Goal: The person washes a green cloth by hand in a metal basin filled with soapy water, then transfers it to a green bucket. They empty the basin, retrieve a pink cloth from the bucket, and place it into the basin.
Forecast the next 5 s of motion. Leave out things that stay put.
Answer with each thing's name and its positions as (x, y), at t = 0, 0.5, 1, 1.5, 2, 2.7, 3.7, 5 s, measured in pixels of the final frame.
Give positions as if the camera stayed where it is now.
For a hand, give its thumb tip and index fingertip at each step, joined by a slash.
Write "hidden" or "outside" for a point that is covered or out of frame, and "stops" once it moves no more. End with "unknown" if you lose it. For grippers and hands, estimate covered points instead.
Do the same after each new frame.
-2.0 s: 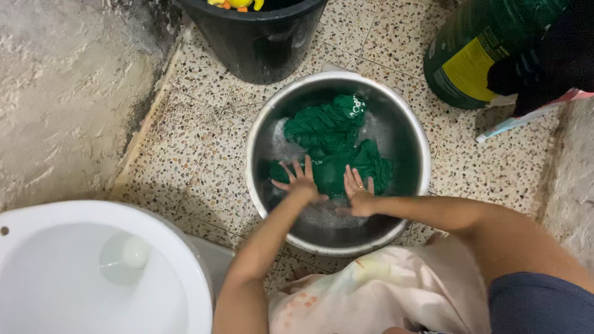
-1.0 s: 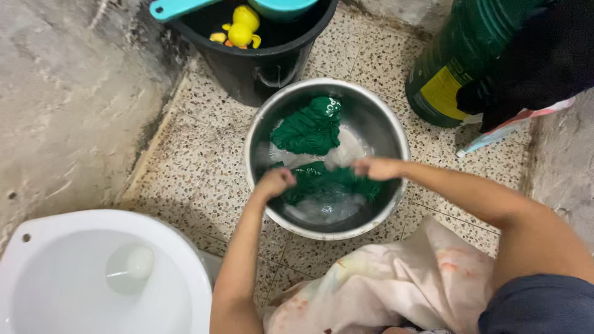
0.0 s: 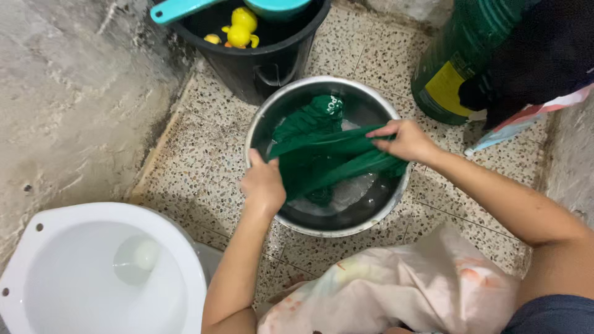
green cloth with white lettering: (332, 160) (325, 178) (323, 172) (317, 170) (303, 151) (322, 158) (335, 161) (307, 158)
left hand: (276, 168)/(264, 158) (302, 189)/(307, 175) (307, 171)/(300, 161) (298, 148)/(308, 150) (269, 142)/(290, 128) (318, 144)/(322, 137) (342, 176)/(353, 183) (286, 138)/(306, 131)
right hand: (378, 148)/(373, 137) (351, 190)/(344, 168) (352, 174)/(349, 157) (327, 203)/(307, 199) (376, 128)/(370, 119) (320, 156)/(316, 147) (321, 89)/(330, 100) (305, 163)/(303, 128)

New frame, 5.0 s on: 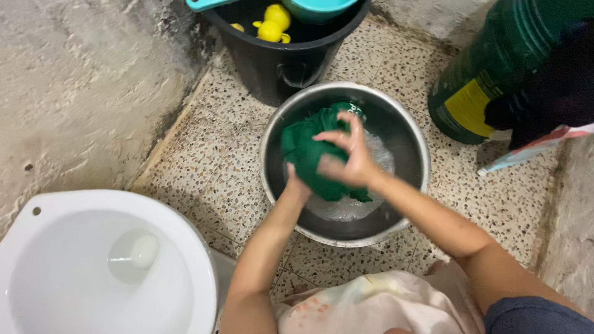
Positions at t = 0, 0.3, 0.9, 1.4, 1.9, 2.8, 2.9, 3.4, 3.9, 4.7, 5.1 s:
green cloth with white lettering: (320, 162) (335, 162) (332, 170) (337, 173) (333, 197) (327, 189) (331, 189) (341, 174) (337, 178) (341, 149) (347, 163)
left hand: (297, 140)/(318, 135) (316, 148)/(326, 144) (300, 147)/(307, 154) (317, 205)/(324, 179) (312, 174)/(306, 166) (335, 172)/(335, 158) (328, 167)/(331, 158) (321, 161)/(299, 168) (317, 205)/(311, 187) (337, 187)/(338, 182) (339, 193)/(343, 186)
right hand: (322, 166)/(325, 131) (319, 159)/(332, 135) (366, 137)/(365, 127) (348, 210)/(344, 183) (341, 210)/(355, 201) (309, 205)/(315, 176) (312, 190)/(315, 172) (372, 152)/(371, 157) (354, 206)/(343, 187) (365, 170)/(364, 150) (382, 211)/(372, 202)

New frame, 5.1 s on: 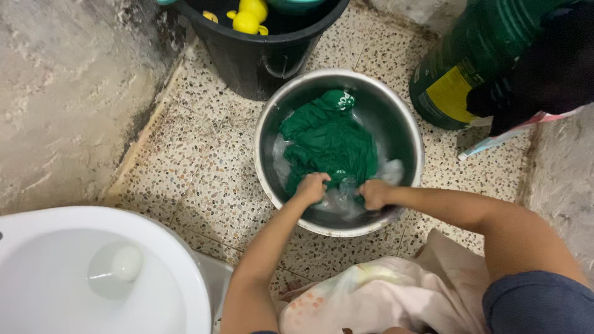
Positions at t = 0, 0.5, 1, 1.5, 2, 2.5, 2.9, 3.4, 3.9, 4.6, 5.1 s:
green cloth with white lettering: (331, 156) (402, 97) (323, 168) (323, 168) (335, 154) (338, 165) (338, 185) (327, 167) (329, 182) (330, 164) (330, 166)
left hand: (325, 187)/(328, 180) (301, 145)/(315, 142) (315, 134)/(332, 120) (324, 149)/(329, 140) (291, 154)/(274, 135) (301, 193)/(303, 175) (305, 160)/(307, 160) (281, 135)/(326, 130) (318, 159)/(326, 150) (290, 166)/(280, 161) (313, 184)/(298, 180)
right hand: (368, 203)/(358, 193) (505, 41)/(477, 43) (326, 199)/(322, 154) (325, 158)/(325, 151) (375, 146)/(373, 127) (347, 210)/(337, 193) (342, 182)/(356, 189) (343, 165)/(362, 146) (319, 199)/(326, 171) (380, 148)/(376, 136) (338, 206)/(333, 191)

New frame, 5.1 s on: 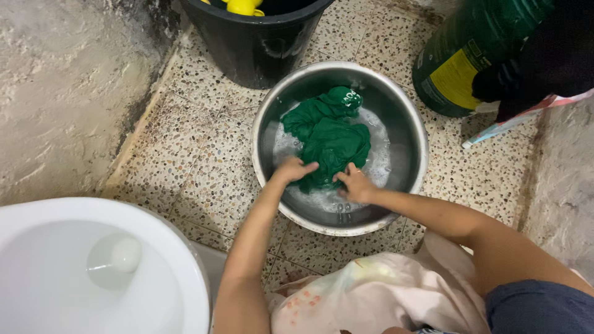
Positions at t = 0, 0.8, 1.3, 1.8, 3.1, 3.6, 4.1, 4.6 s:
green cloth with white lettering: (332, 153) (335, 159) (337, 156) (324, 155) (308, 142) (324, 173) (321, 153) (320, 147)
left hand: (315, 171)/(300, 167) (329, 147)/(333, 148) (329, 137)/(333, 142) (258, 135)/(257, 134) (322, 159)/(327, 156) (321, 170)/(322, 169) (315, 167)/(315, 167) (320, 161)/(321, 161)
right hand: (340, 194)/(335, 178) (345, 134)/(337, 132) (343, 133)/(339, 132) (386, 172)/(387, 168) (458, 113)/(442, 106) (374, 180)/(365, 152) (358, 166)/(348, 145) (360, 166)/(350, 144)

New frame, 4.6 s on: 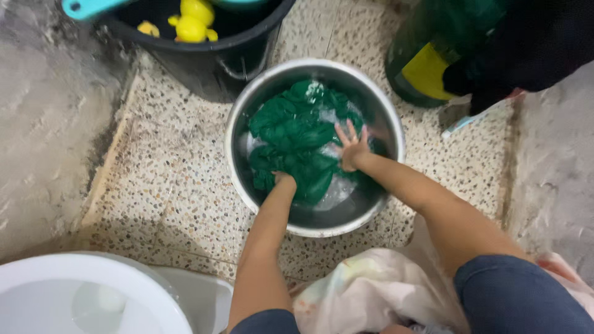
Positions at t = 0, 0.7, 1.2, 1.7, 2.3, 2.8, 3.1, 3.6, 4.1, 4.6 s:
green cloth with white lettering: (299, 156) (301, 142) (319, 164) (322, 180) (369, 90) (311, 164) (313, 162) (316, 170) (326, 139) (338, 143)
left hand: (302, 169)/(303, 169) (279, 115)/(283, 112) (326, 131)/(329, 129) (331, 185)/(347, 169) (312, 186)/(310, 178) (292, 131)/(318, 131) (300, 139)/(316, 139) (334, 188)/(338, 191) (294, 127)/(330, 119) (226, 149)/(243, 151)
right hand: (341, 170)/(329, 148) (356, 141)/(350, 108) (319, 179)/(321, 160) (345, 149)/(316, 126) (456, 29)/outside (304, 164)/(306, 132) (293, 150)/(297, 141) (286, 147)/(296, 127) (361, 156)/(347, 119) (444, 73)/(434, 76)

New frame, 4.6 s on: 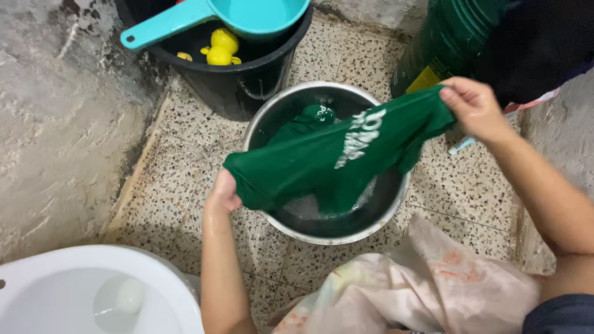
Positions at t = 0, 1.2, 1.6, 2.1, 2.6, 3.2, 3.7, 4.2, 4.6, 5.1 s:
green cloth with white lettering: (343, 153) (319, 162) (321, 172) (326, 137) (307, 169) (331, 169) (317, 167) (312, 174) (319, 167) (319, 164)
left hand: (242, 155)/(257, 158) (306, 206)/(296, 179) (303, 179)/(291, 171) (263, 152)/(299, 147) (295, 154)/(319, 149) (305, 193)/(304, 179) (283, 168)/(294, 167) (236, 151)/(246, 163) (279, 181)/(266, 177) (286, 181)/(285, 176)
right hand: (441, 94)/(433, 96) (345, 198)/(340, 179) (337, 200)/(330, 194) (340, 125)/(350, 118) (309, 191)/(301, 171) (361, 149)/(355, 140) (331, 191)/(325, 167) (389, 170)/(379, 162) (347, 194)/(337, 173) (354, 195)/(347, 188)

